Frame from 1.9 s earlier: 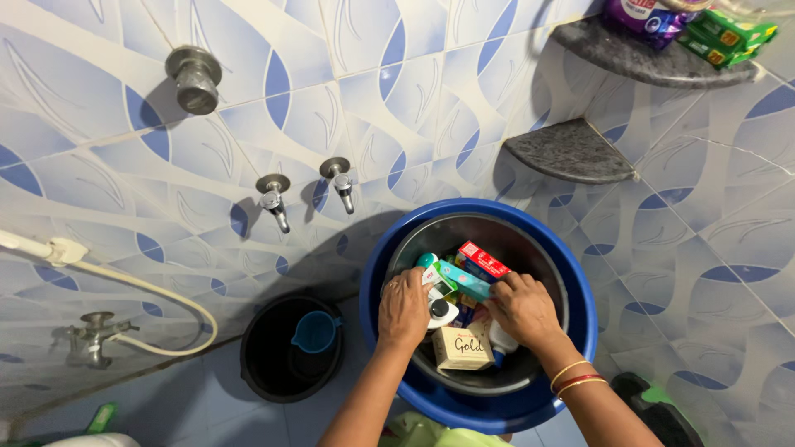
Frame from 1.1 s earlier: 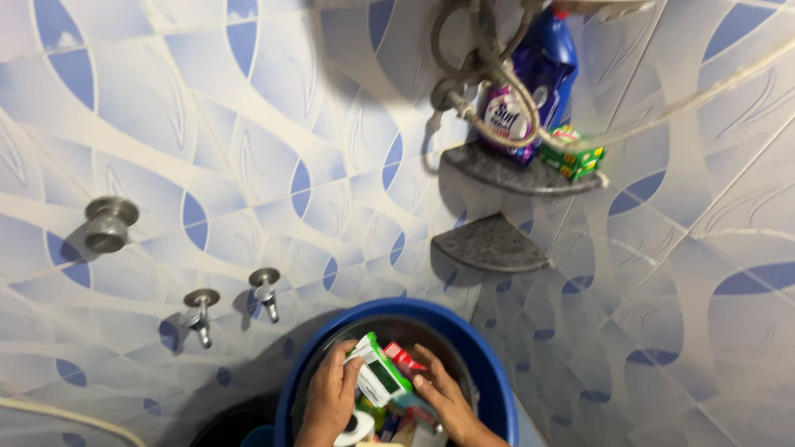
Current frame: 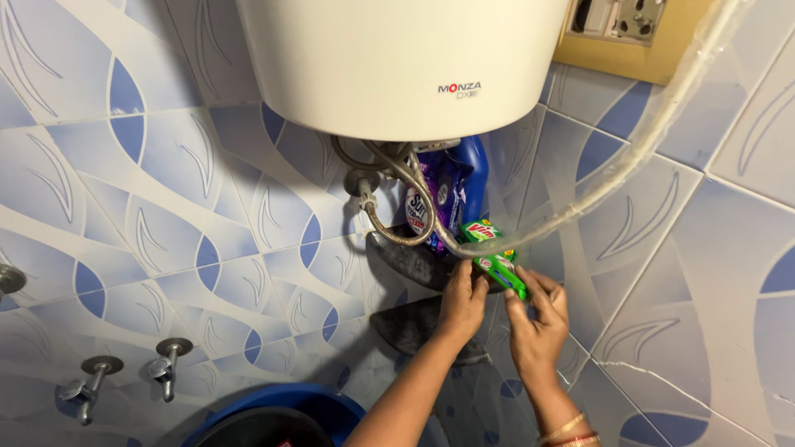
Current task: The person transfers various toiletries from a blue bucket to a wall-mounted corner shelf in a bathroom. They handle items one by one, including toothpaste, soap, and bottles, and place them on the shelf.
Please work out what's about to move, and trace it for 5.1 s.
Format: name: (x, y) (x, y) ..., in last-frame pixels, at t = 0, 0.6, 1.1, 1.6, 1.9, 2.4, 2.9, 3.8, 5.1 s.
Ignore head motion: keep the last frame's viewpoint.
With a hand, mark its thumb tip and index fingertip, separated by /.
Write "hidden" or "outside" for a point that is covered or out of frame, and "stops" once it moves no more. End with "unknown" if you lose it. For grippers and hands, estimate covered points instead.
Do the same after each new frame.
green and white Exo soap bar: (501, 272) (495, 229) (490, 224) stops
teal and red toothpaste box: outside outside outside outside outside outside outside (320, 443) outside
left hand: (485, 278)/(477, 252) (485, 255)/(472, 230) (483, 251)/(468, 230) (491, 316)/(484, 281) (343, 392)/(346, 369) outside outside outside outside
right hand: (510, 293)/(520, 271) (488, 276)/(506, 254) (486, 282)/(504, 254) (495, 272)/(506, 244) (482, 308)/(496, 283) outside outside (327, 444)/(321, 437) outside

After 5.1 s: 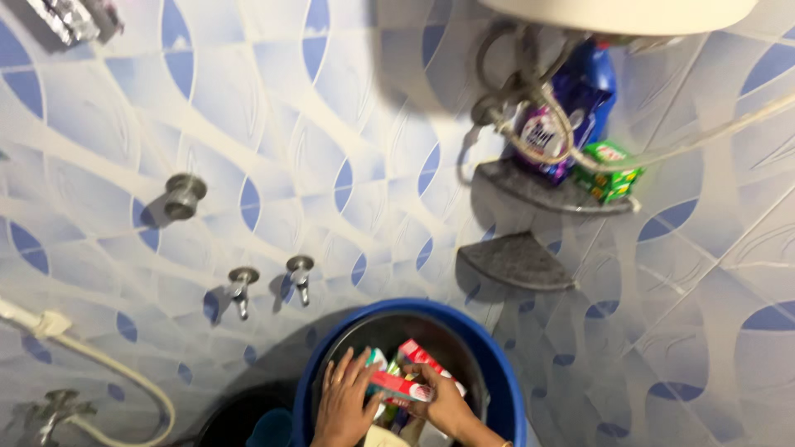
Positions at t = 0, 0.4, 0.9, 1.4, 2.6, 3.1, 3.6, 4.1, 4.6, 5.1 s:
teal and red toothpaste box: (400, 386) (486, 335) (540, 240) (514, 194) (506, 145) stops
red and blue Colgate toothpaste box: (425, 361) (425, 361) (425, 361) (425, 361) (425, 361) (425, 361) (425, 361) (430, 371) (423, 373) (425, 416)
left hand: (380, 396)/(375, 360) (476, 367)/(461, 325) (522, 284)/(508, 258) (508, 222)/(486, 210) (492, 177)/(477, 171) (496, 196)/(482, 181) (451, 331)/(444, 331) (399, 415)/(395, 398) (402, 413)/(400, 401) (403, 422)/(404, 378)
right hand: (404, 407)/(408, 375) (479, 332)/(489, 322) (539, 236)/(545, 225) (537, 204)/(547, 203) (533, 206)/(540, 202) (530, 210)/(536, 206) (544, 223)/(545, 218) (443, 380)/(445, 357) (430, 396)/(441, 366) (422, 396)/(414, 391)

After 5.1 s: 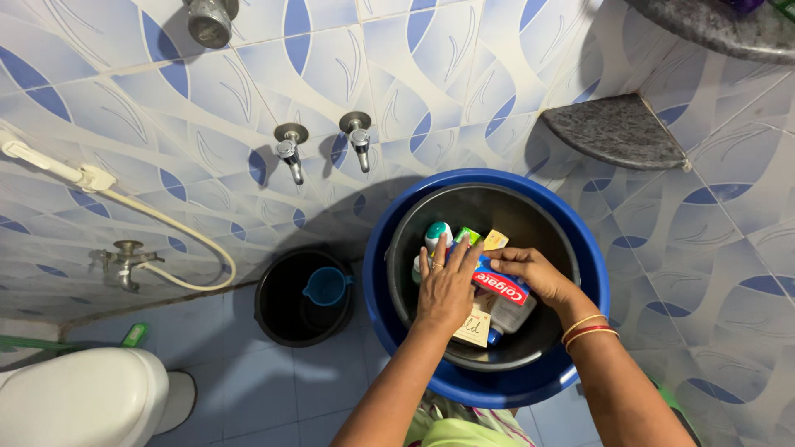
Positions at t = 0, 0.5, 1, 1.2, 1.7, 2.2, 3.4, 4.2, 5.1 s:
red and blue Colgate toothpaste box: (501, 283) (498, 265) (507, 253) (557, 217) (681, 90) (696, 7) outside outside outside
left hand: (472, 286)/(479, 245) (480, 276)/(467, 242) (480, 276)/(477, 236) (534, 247)/(526, 204) (656, 111)/(629, 84) (673, 39)/(643, 16) (685, 22)/outside (667, 28)/outside (488, 245)/(478, 222)
right hand: (493, 263)/(482, 258) (520, 256)/(495, 236) (510, 269)/(501, 236) (564, 227)/(548, 215) (677, 97)/(684, 74) (681, 46)/(694, 12) (679, 32)/outside (681, 24)/outside (560, 218)/(558, 209)

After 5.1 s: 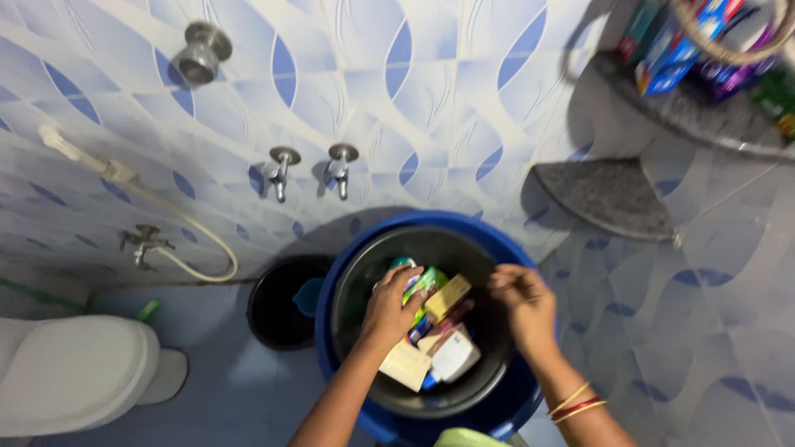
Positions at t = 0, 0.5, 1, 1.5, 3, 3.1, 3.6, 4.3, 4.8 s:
bright green Exo packet: (426, 286) (426, 286) (426, 286) (421, 290) (477, 273) (477, 276) (484, 263) (670, 297) (779, 177)
left hand: (422, 293)/(419, 269) (405, 314)/(408, 285) (409, 313)/(409, 286) (411, 314)/(406, 279) (435, 294)/(422, 269) (439, 299)/(429, 281) (465, 279)/(455, 256) (640, 315)/(638, 274) (751, 207)/(747, 160)
right hand: (499, 281)/(500, 271) (473, 313)/(473, 305) (461, 306)/(467, 302) (429, 289)/(425, 265) (489, 284)/(494, 277) (490, 290)/(492, 281) (488, 285)/(481, 264) (659, 331)/(675, 307) outside

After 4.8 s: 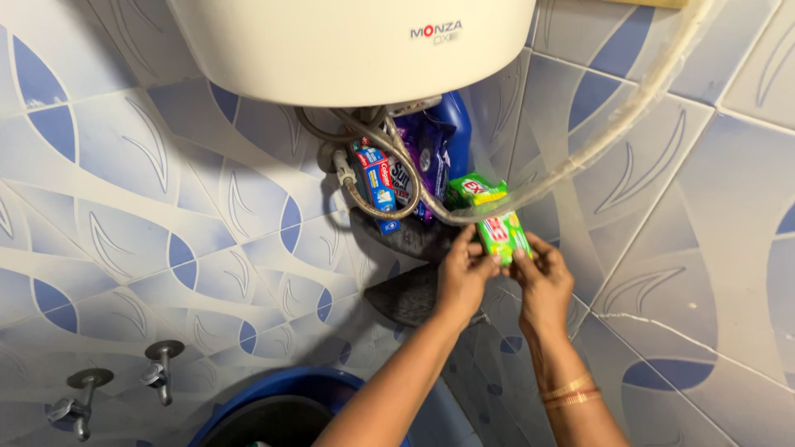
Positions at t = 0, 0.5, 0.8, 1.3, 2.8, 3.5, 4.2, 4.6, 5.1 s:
bright green Exo packet: (499, 231) (479, 186) (477, 187) (491, 174) hidden hidden hidden hidden hidden
left hand: (497, 257)/(482, 224) (487, 214)/(459, 188) (480, 210)/(456, 191) (459, 309)/(454, 285) outside/(279, 441) outside outside outside outside
right hand: (519, 251)/(527, 236) (491, 232)/(502, 210) (487, 235)/(494, 213) (491, 298)/(497, 282) outside outside outside outside outside/(384, 430)

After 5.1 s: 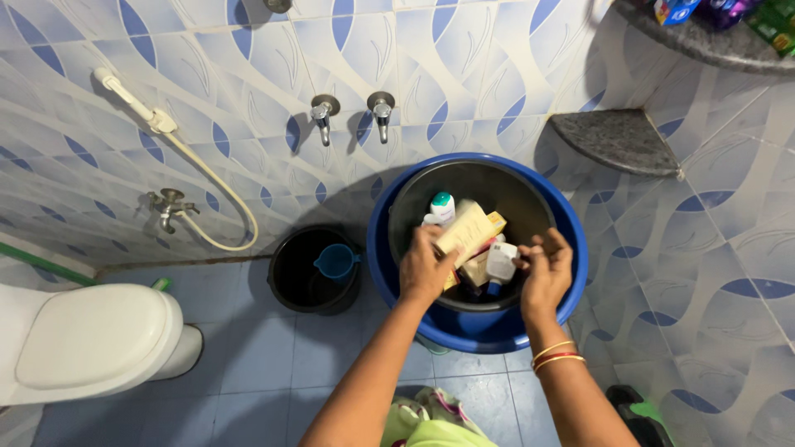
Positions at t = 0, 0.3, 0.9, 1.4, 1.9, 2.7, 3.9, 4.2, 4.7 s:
cream Gold soap box: (463, 232) (437, 211) (458, 227) (335, 273) (210, 259) (141, 215) (159, 249) (245, 279) (408, 322)
left hand: (459, 249)/(437, 229) (436, 233)/(415, 215) (445, 246)/(429, 224) (303, 269)/(314, 259) (166, 268)/(171, 238) (118, 247)/(97, 199) (108, 274)/(106, 209) (184, 292)/(197, 233) (372, 338)/(389, 265)
right hand: (538, 247)/(549, 230) (546, 243)/(553, 230) (528, 250)/(538, 234) (353, 299)/(361, 250) (248, 273)/(245, 237) (176, 227)/(174, 186) (173, 283)/(213, 238) (274, 312)/(296, 288) (426, 368)/(457, 338)

